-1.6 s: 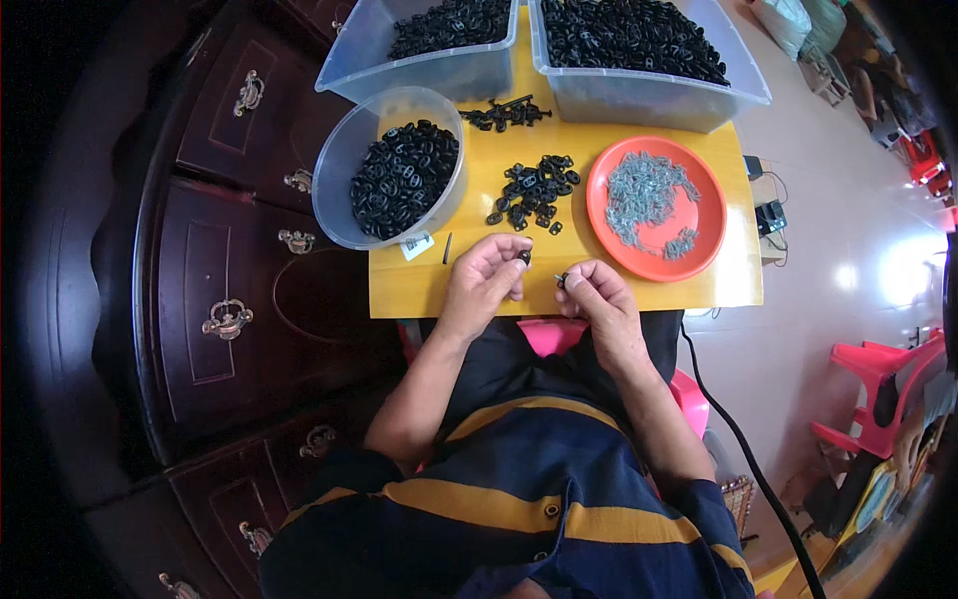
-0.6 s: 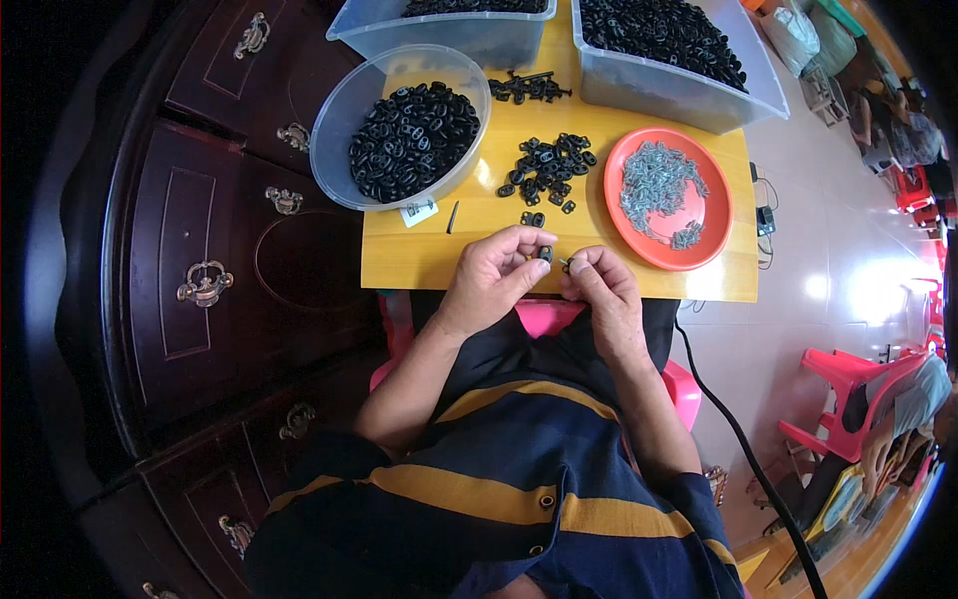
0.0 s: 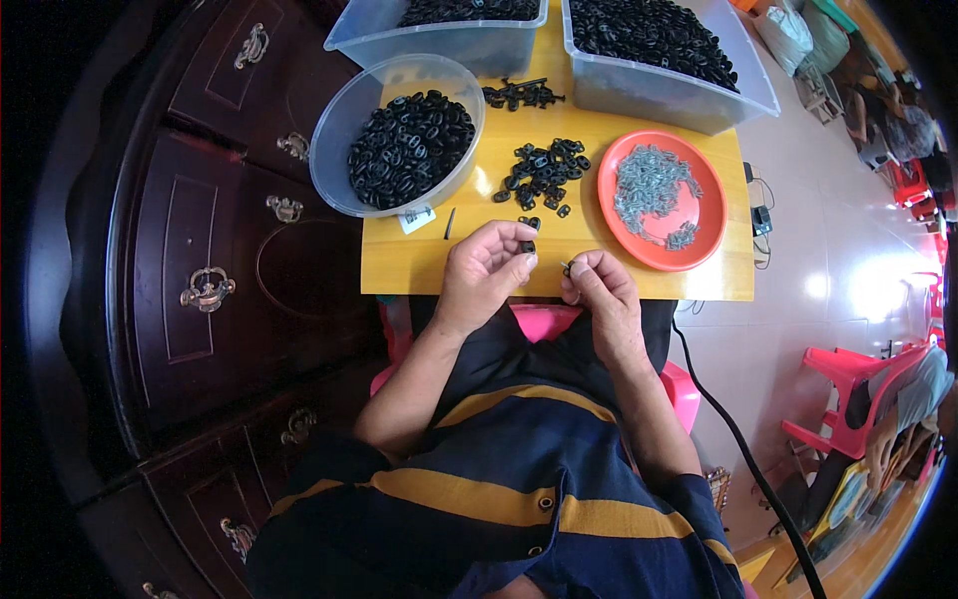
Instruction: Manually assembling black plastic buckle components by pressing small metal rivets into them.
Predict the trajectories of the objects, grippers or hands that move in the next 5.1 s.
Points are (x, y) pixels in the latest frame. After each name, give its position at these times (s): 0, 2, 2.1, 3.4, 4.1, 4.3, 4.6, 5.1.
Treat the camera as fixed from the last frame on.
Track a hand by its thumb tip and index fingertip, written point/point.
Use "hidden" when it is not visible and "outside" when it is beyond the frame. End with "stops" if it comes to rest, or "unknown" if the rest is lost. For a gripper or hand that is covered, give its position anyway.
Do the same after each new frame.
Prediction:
black oval buckle housing: (527, 247) (546, 264) (546, 263) (546, 271) (544, 272) (543, 274) (542, 276) (547, 269)
left hand: (533, 256)/(533, 241) (541, 276)/(551, 255) (540, 276)/(551, 254) (552, 287)/(552, 246) (547, 284)/(551, 258) (548, 284)/(549, 262) (547, 282)/(550, 264) (551, 283)/(557, 258)

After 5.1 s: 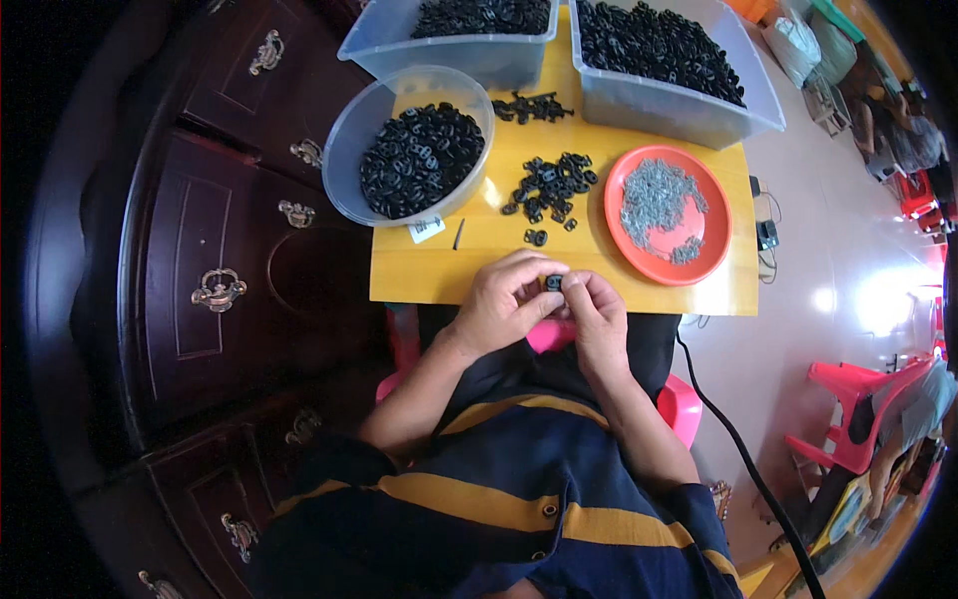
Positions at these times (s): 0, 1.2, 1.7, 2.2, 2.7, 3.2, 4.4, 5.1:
black oval buckle housing: (554, 282) (538, 288) (536, 277) (550, 290) (542, 276) (534, 262) hidden hidden
left hand: (557, 295)/(563, 271) (541, 296)/(548, 283) (542, 286)/(549, 274) (554, 299)/(561, 287) (544, 319)/(547, 308) (537, 271)/(541, 261) (521, 245)/(524, 224) (513, 239)/(515, 233)
right hand: (572, 276)/(559, 285) (712, 592)/(694, 577) (754, 596)/(731, 569) unknown

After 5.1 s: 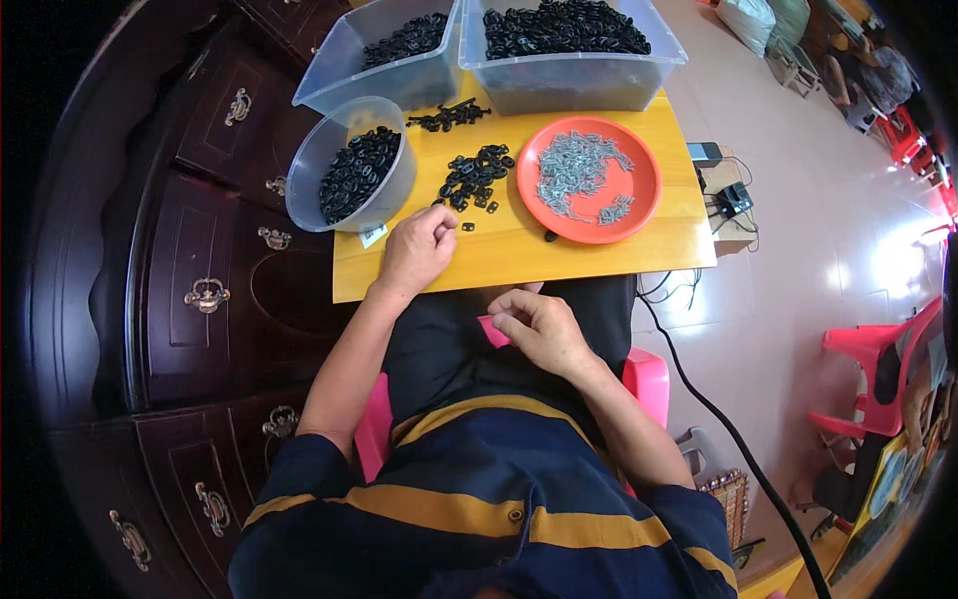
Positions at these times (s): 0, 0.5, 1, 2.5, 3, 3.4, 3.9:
left hand: (448, 233)/(448, 227) (539, 248)/(538, 227) (481, 244)/(477, 218) (538, 225)/(543, 213) (578, 199)/(575, 196) stops
right hand: (497, 322)/(497, 315) (495, 331)/(499, 326) (497, 330)/(500, 322) (508, 275)/(505, 275) (487, 298)/(484, 295) stops

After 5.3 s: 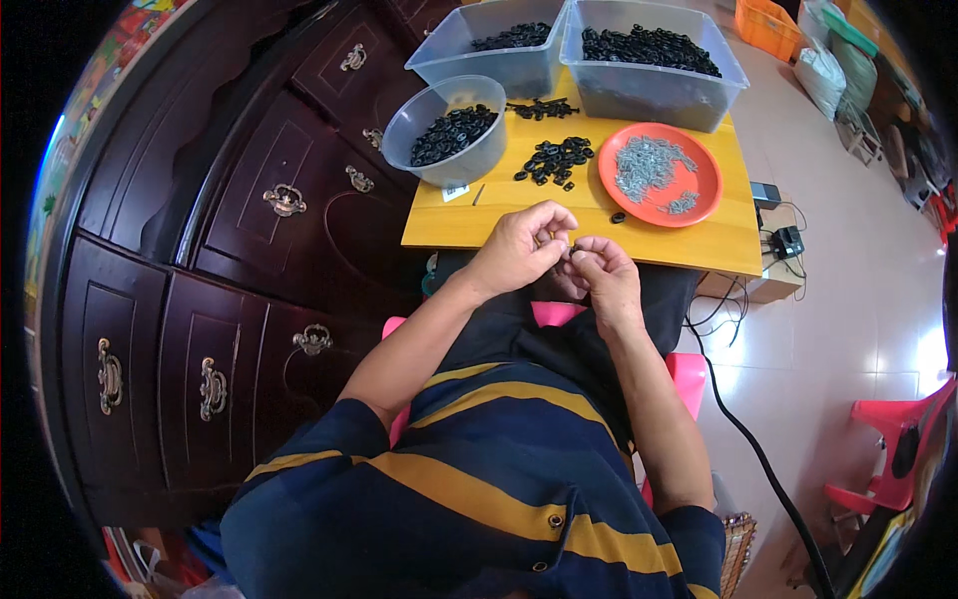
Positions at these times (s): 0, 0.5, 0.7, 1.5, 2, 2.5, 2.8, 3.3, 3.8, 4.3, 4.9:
black oval buckle housing: (617, 217) (617, 217) (617, 217) (617, 217) (618, 218) (600, 226) (589, 231) (569, 240) (564, 239) (565, 246) (565, 249)
small black buckle insert: (572, 252) (570, 253) (571, 253) (578, 249) (593, 249) (600, 247) (599, 245) (588, 248) (576, 252) (574, 252) hidden
left hand: (561, 244)/(568, 229) (559, 247)/(566, 231) (559, 247)/(565, 229) (575, 238)/(583, 221) (609, 222)/(610, 209) (609, 223)/(604, 213) (581, 222)/(582, 211) (570, 252)/(578, 234) (565, 252)/(572, 233) (562, 257)/(574, 240) (559, 260)/(574, 245)
right hand: (575, 254)/(575, 245) (573, 255)/(573, 245) (573, 254)/(573, 245) (579, 251)/(580, 243) (594, 251)/(597, 246) (601, 249)/(605, 244) (601, 248)/(605, 242) (591, 250)/(594, 243) (579, 255)/(582, 246) (576, 255)/(575, 248) (574, 255)/(568, 252)

